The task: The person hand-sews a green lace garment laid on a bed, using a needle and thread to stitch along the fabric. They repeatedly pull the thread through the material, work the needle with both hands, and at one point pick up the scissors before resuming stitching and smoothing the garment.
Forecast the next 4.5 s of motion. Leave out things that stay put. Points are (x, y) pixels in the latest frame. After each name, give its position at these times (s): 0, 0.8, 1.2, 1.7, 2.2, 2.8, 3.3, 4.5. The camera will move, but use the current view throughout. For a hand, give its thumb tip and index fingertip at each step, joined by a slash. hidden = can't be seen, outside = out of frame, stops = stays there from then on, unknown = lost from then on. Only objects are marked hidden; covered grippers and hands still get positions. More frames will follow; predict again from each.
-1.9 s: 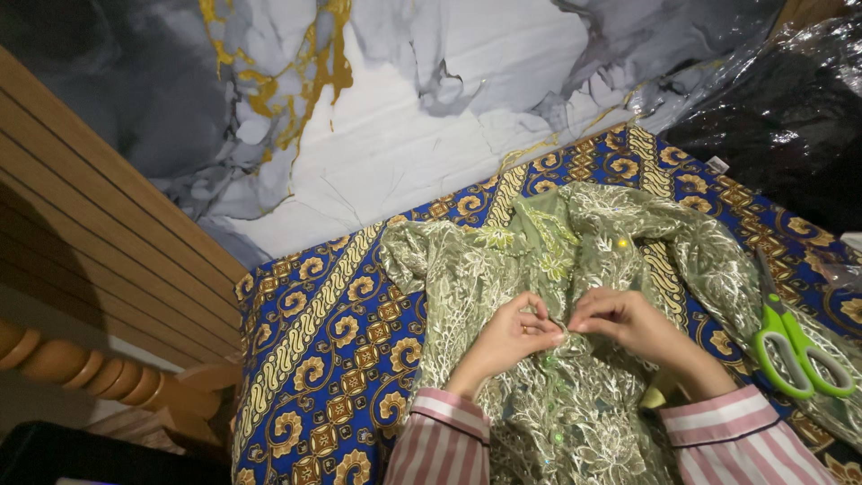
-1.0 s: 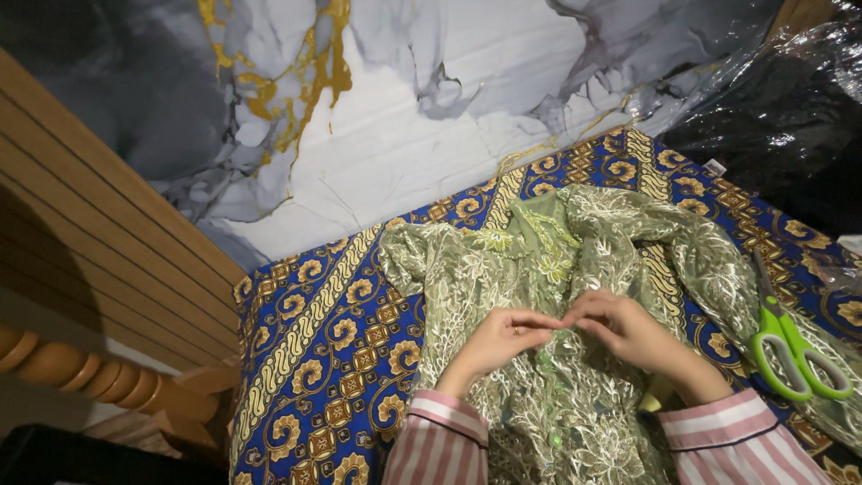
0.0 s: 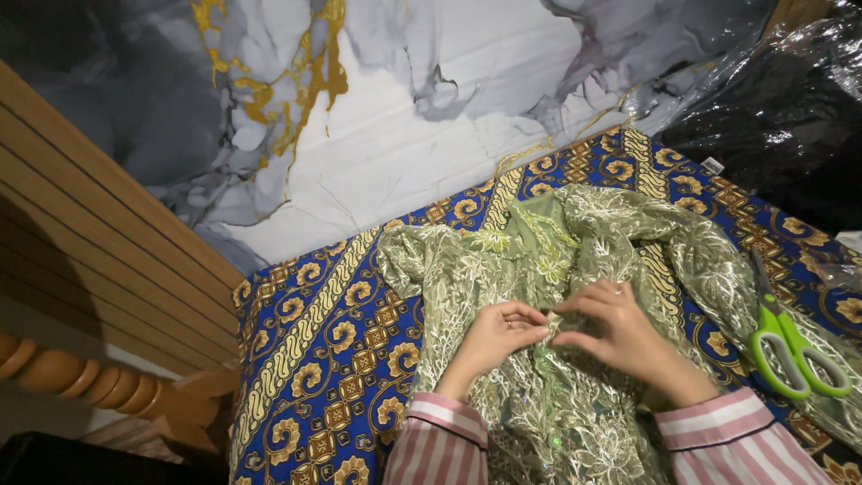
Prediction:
sewing needle with thread: (551, 321) (559, 320) (563, 306) (634, 280) (583, 310) (603, 282) (662, 266) (556, 323)
left hand: (545, 332)/(545, 321) (549, 333)/(552, 318) (547, 330)/(549, 316) (536, 324)/(538, 308) (576, 334)/(579, 304) (510, 316)/(516, 319) (598, 382)/(596, 380) (545, 334)/(546, 319)
right hand: (558, 346)/(558, 310) (563, 324)/(564, 317) (571, 314)/(568, 302) (647, 266)/(635, 267) (593, 313)/(584, 308) (612, 286)/(609, 281) (684, 250)/(676, 260) (572, 332)/(564, 323)

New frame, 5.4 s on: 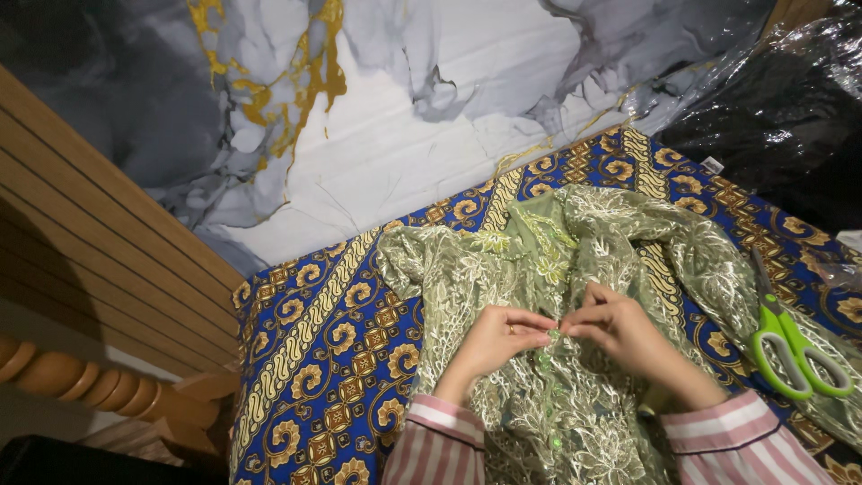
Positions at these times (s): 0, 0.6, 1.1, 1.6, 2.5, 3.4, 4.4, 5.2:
sewing needle with thread: (559, 329) (565, 340) (567, 335) (567, 330) (550, 327) (612, 284) (590, 307) (547, 342)
left hand: (550, 339)/(554, 324) (553, 352)/(558, 337) (554, 345)/(562, 331) (552, 341)/(560, 326) (548, 328)/(553, 316) (517, 401)/(541, 389) (527, 350)/(525, 337) (543, 328)/(540, 318)
right hand: (570, 335)/(563, 325) (576, 346)/(568, 339) (577, 341)/(571, 342) (579, 337)/(573, 337) (556, 345)/(552, 329) (619, 280)/(614, 281) (596, 311)/(592, 312) (550, 354)/(555, 340)

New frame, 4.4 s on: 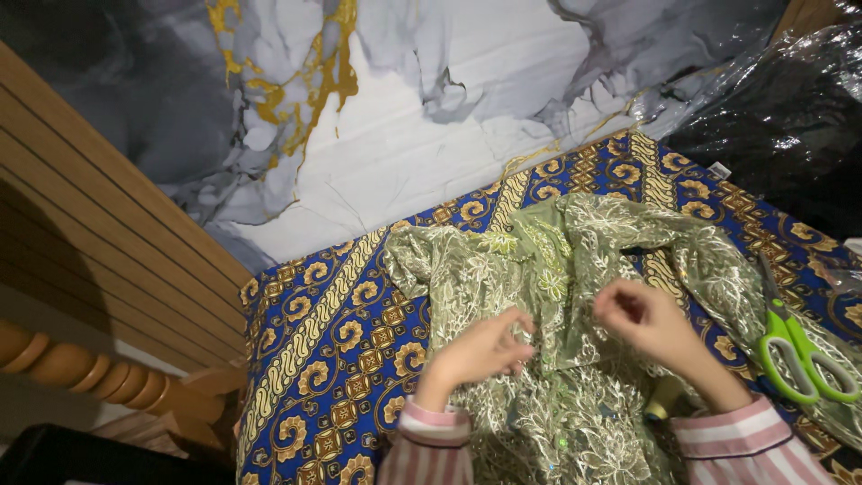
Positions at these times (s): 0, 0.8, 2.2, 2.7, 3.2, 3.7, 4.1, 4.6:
sewing needle with thread: (595, 310) (552, 344) (539, 340) (552, 314) (565, 312) (562, 323) stops
left hand: (532, 352)/(530, 339) (548, 330)/(545, 320) (545, 317)/(545, 305) (550, 325)/(545, 314) (555, 330)/(539, 319) (549, 326)/(531, 316) stops
right hand: (601, 315)/(598, 316) (554, 356)/(560, 342) (540, 349)/(547, 344) (563, 328)/(559, 310) (574, 321)/(564, 322) (569, 328)/(568, 323) (571, 334)/(570, 322) (571, 322)/(569, 332)

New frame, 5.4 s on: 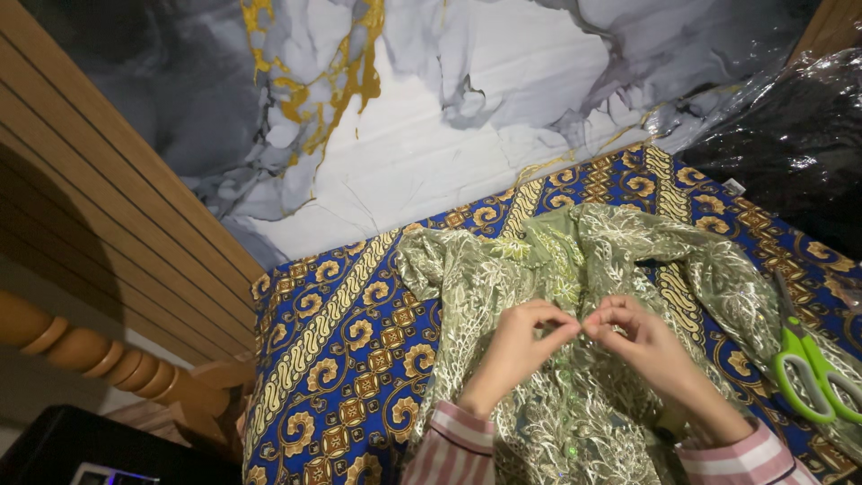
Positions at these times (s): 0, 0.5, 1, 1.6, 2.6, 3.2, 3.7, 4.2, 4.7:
sewing needle with thread: (582, 327) (574, 326) (565, 341) (566, 377) (580, 386) (586, 373) (606, 343) (615, 320) (577, 354)
left hand: (576, 331)/(578, 327) (571, 322)/(571, 321) (557, 326)/(561, 327) (555, 326)/(558, 324) (553, 333)/(555, 319) (553, 328)/(558, 308) (560, 361)/(565, 355) (554, 403)/(567, 395) (566, 394)/(581, 380)
right hand: (593, 329)/(587, 329) (574, 358)/(596, 350) (567, 367)/(573, 359) (572, 402)/(579, 395) (598, 383)/(601, 385) (598, 393)/(607, 398) (620, 345)/(619, 352) (619, 325)/(618, 329) (585, 361)/(575, 358)

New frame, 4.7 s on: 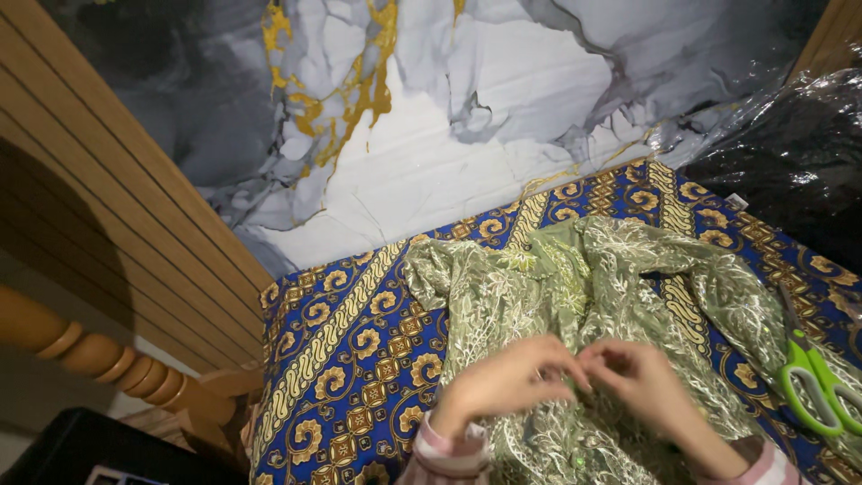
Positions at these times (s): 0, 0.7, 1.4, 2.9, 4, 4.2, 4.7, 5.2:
sewing needle with thread: (582, 364) (591, 335) (595, 340) (595, 341) (597, 341) (600, 339) (597, 346) (593, 348)
left hand: (571, 402)/(586, 389) (568, 341)/(568, 330) (587, 359)/(591, 350) (594, 365)/(594, 356) (594, 357)/(596, 345) (602, 361)/(601, 357) (579, 336)/(580, 332) (585, 346)/(580, 327)
right hand: (589, 371)/(580, 368) (600, 345)/(596, 341) (608, 344)/(602, 330) (604, 345)/(597, 343) (612, 347)/(608, 332) (610, 344)/(604, 333) (605, 353)/(599, 352) (604, 357)/(599, 355)

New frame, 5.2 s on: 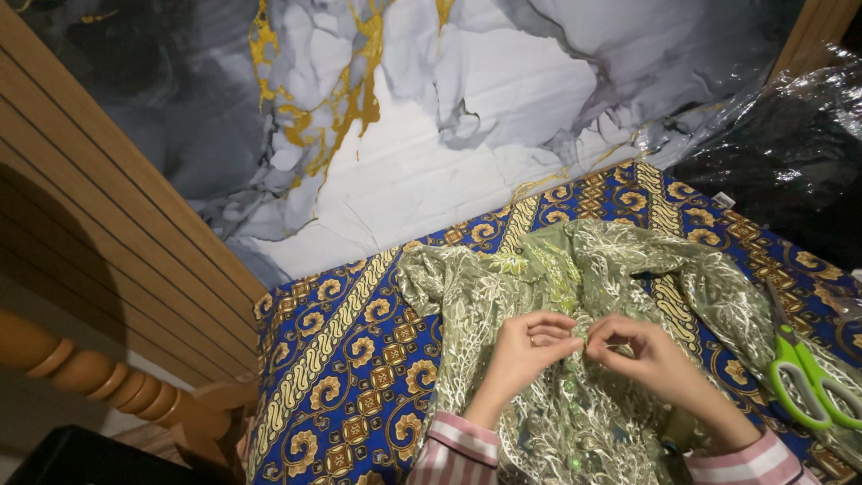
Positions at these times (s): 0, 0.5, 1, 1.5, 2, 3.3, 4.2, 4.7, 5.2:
sewing needle with thread: (585, 348) (575, 350) (572, 352) (593, 335) (712, 277) (572, 340) (568, 345) stops
left hand: (576, 345)/(571, 327) (574, 344)/(574, 325) (562, 335)/(573, 326) (544, 330)/(547, 325) (543, 334)/(549, 330) (552, 333)/(571, 320) (557, 342)/(547, 300) (556, 346)/(547, 282) (560, 348)/(567, 290)
right hand: (596, 356)/(591, 354) (583, 360)/(582, 353) (580, 362)/(577, 359) (605, 343)/(596, 341) (718, 279)/(719, 282) (583, 351)/(577, 339) (577, 351)/(574, 340) (576, 357)/(573, 347) (575, 355)/(572, 352)

